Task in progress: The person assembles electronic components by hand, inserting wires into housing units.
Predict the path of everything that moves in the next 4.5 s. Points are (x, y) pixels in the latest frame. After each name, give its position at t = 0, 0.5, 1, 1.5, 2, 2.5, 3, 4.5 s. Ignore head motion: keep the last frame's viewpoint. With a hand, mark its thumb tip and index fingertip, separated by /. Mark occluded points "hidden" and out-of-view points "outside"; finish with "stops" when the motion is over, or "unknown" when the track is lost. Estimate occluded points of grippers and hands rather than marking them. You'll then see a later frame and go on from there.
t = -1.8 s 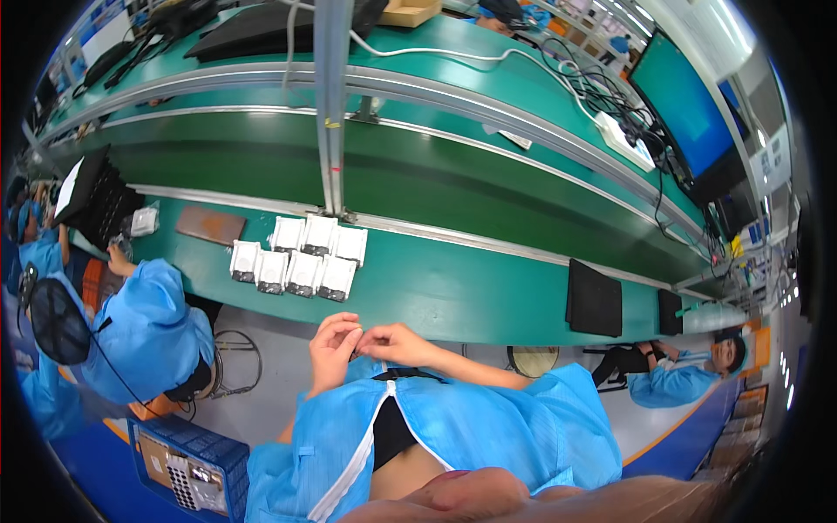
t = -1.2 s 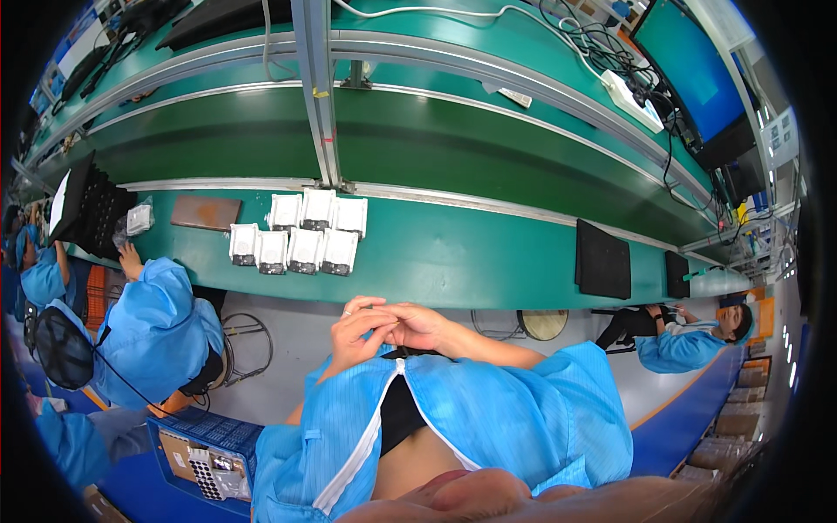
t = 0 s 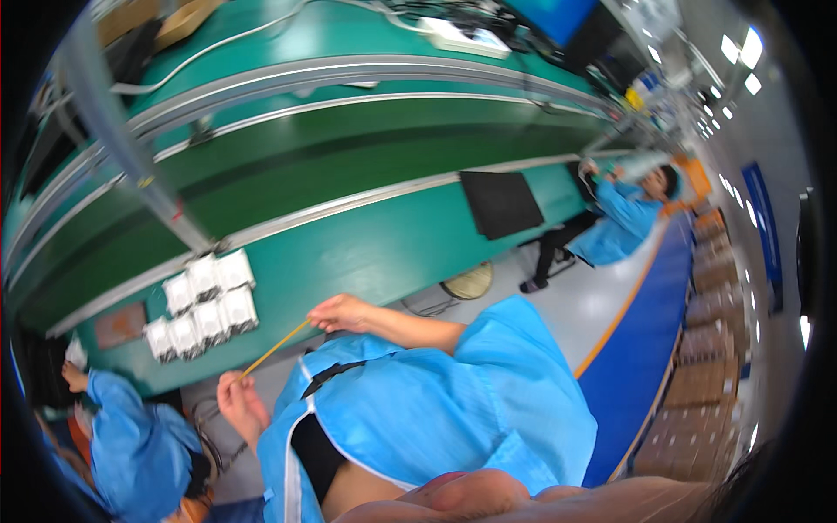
yellow rubber band: (275, 348) (302, 341) (289, 370) (387, 328) (541, 334) (578, 310) (582, 266) (577, 255)
left hand: (234, 384)/(231, 381) (247, 375)/(249, 369) (241, 369)/(242, 367) (337, 278)/(337, 279) (497, 242)/(495, 245) (545, 232)/(542, 232) (546, 217)/(543, 216) (517, 212)/(515, 212)
right hand: (313, 313)/(310, 316) (347, 313)/(345, 318) (344, 371)/(348, 371) (450, 374)/(449, 374) (605, 404)/(607, 404) (632, 392)/(633, 389) (637, 304)/(641, 305) (639, 272)/(644, 273)

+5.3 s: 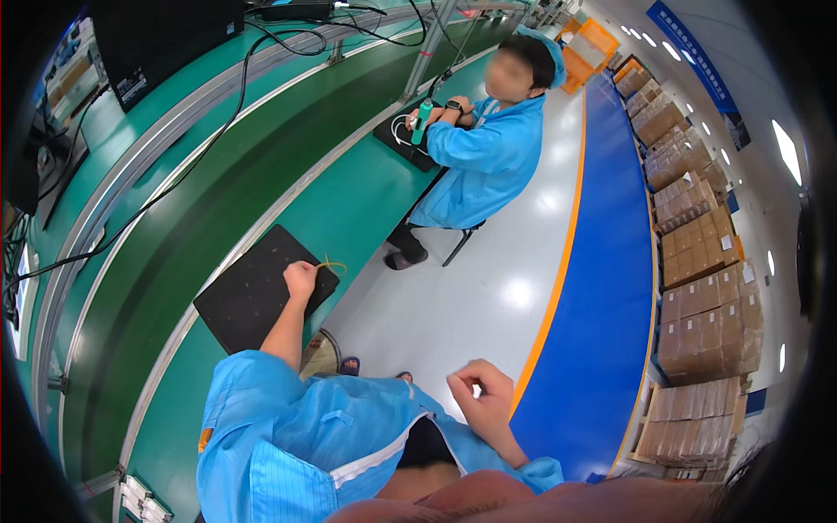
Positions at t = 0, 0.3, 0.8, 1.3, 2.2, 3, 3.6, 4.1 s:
yellow rubber band: (331, 265) (341, 314) (368, 417) (388, 472) outside (466, 322) (485, 238) (475, 225)
left hand: (314, 268)/(314, 271) (381, 390)/(377, 387) (365, 423)/(361, 418) (342, 492)/(341, 491) outside (400, 223)/(398, 224) (430, 159)/(428, 161) (416, 166)/(416, 169)
right hand: (454, 379)/(458, 381) (373, 383)/(369, 347) (379, 419)/(373, 415) (443, 455)/(437, 456) outside (534, 405)/(538, 407) (555, 301)/(563, 296) (547, 262)/(554, 257)

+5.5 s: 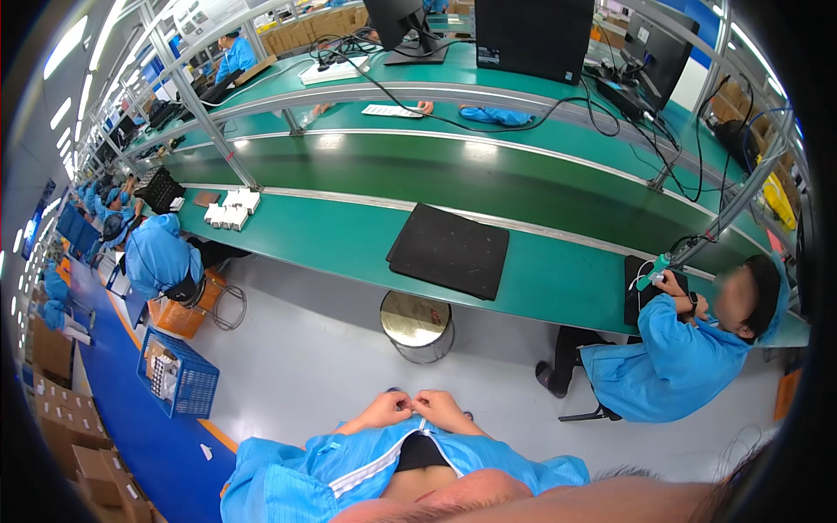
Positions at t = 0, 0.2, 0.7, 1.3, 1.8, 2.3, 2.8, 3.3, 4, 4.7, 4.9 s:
yellow rubber band: (411, 405) (385, 402) (269, 336) (321, 240) (403, 245) (376, 258) (335, 279) (332, 268) (326, 250) hidden hidden
left hand: (409, 413)/(407, 409) (373, 405)/(374, 402) (203, 340)/(202, 344) (267, 253)/(268, 255) (354, 189)/(352, 189) (367, 234)/(368, 234) (311, 285)/(312, 287) (321, 258)/(322, 260) (300, 235)/(299, 237) stops
right hand: (414, 404)/(416, 403) (390, 397)/(395, 396) (352, 328)/(354, 332) (383, 225)/(384, 230) (497, 350)/(490, 356) (378, 275)/(381, 281) (354, 280)/(360, 282) (374, 279)/(372, 279) (342, 257)/(342, 262) (341, 265)/(344, 271) (341, 264)/(344, 269)

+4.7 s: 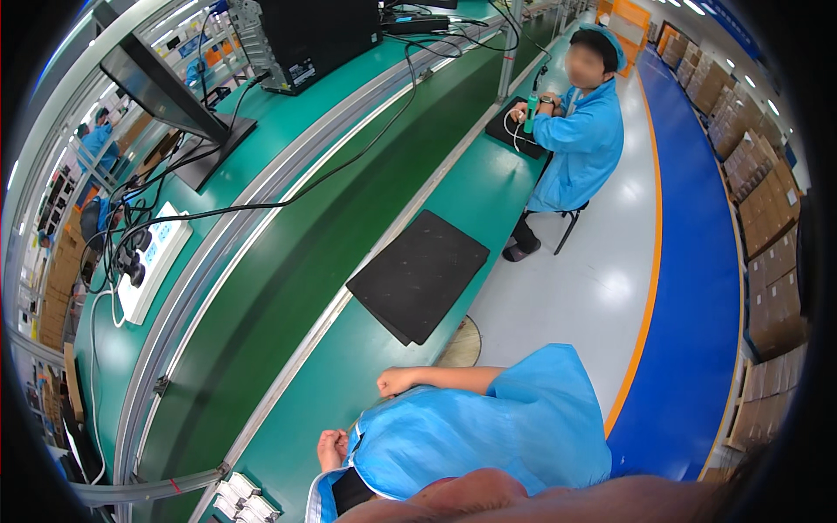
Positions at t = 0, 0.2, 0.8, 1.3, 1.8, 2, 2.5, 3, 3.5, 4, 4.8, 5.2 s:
yellow rubber band: hidden hidden hidden (357, 418) (360, 412) (361, 409) (364, 401) (436, 315) (460, 410) (394, 501) (487, 404) (442, 418)
left hand: (332, 434)/(333, 434) (332, 435)/(333, 436) (334, 435)/(334, 435) (333, 434)/(334, 434) (335, 435)/(335, 435) (335, 434)/(335, 434) (333, 437)/(333, 438) (383, 354)/(384, 355) (413, 418)/(414, 419) (348, 493)/(349, 494) (380, 380)/(382, 378) (425, 439)/(426, 441)
right hand: (382, 397)/(388, 397) (381, 397)/(387, 396) (382, 396)/(387, 395) (382, 395)/(387, 394) (381, 396)/(387, 395) (380, 397)/(387, 395) (380, 358)/(381, 364) (480, 268)/(479, 272) (505, 409)/(503, 408) (447, 518)/(450, 513) (605, 437)/(613, 437) (468, 401)/(471, 399)

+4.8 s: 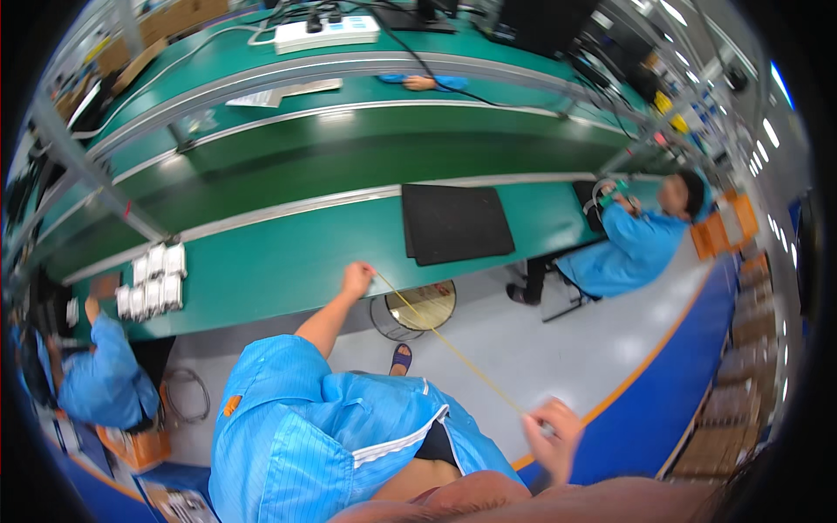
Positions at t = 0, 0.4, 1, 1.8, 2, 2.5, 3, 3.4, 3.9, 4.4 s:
yellow rubber band: (445, 340) (392, 335) (351, 263) (334, 206) (334, 202) (341, 213) (340, 213) (343, 219) stops
left hand: (369, 273)/(372, 273) (359, 346)/(357, 348) (311, 271)/(311, 272) (314, 207)/(313, 210) (313, 207)/(312, 210) (318, 209)/(319, 211) (321, 211)/(321, 206) (325, 209)/(326, 203) (332, 212)/(333, 213) (336, 215)/(338, 213)
right hand: (526, 423)/(532, 427) (429, 331)/(431, 333) (391, 258)/(394, 260) (357, 201)/(358, 206) (362, 197)/(360, 201) (363, 195)/(359, 202) (364, 196)/(358, 198) (360, 199)/(355, 199) (346, 211)/(343, 206) (342, 212)/(343, 207)

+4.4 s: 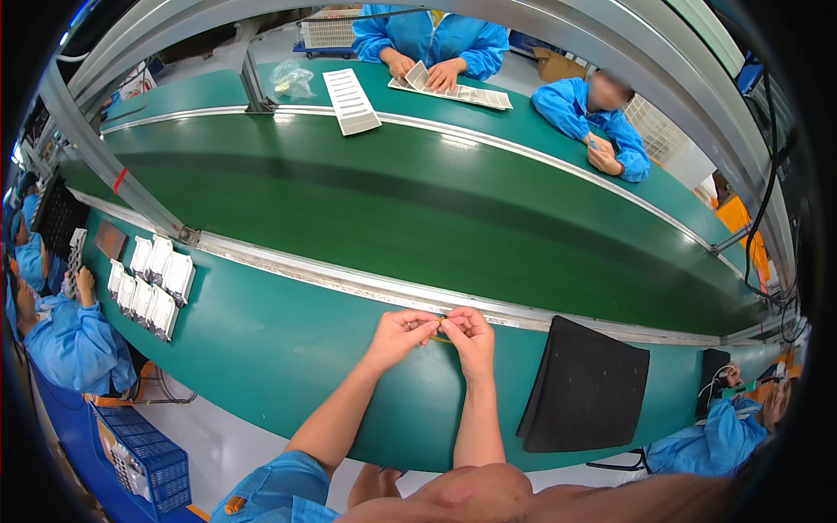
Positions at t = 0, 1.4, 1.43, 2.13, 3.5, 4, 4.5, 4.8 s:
yellow rubber band: (442, 339) (440, 337) (440, 335) (437, 335) (443, 319) (446, 318) (447, 325) (448, 326)
right hand: (446, 324)/(451, 316) (442, 338)/(447, 337) (442, 339)/(447, 337) (443, 333)/(448, 331) (454, 318)/(452, 316) stops

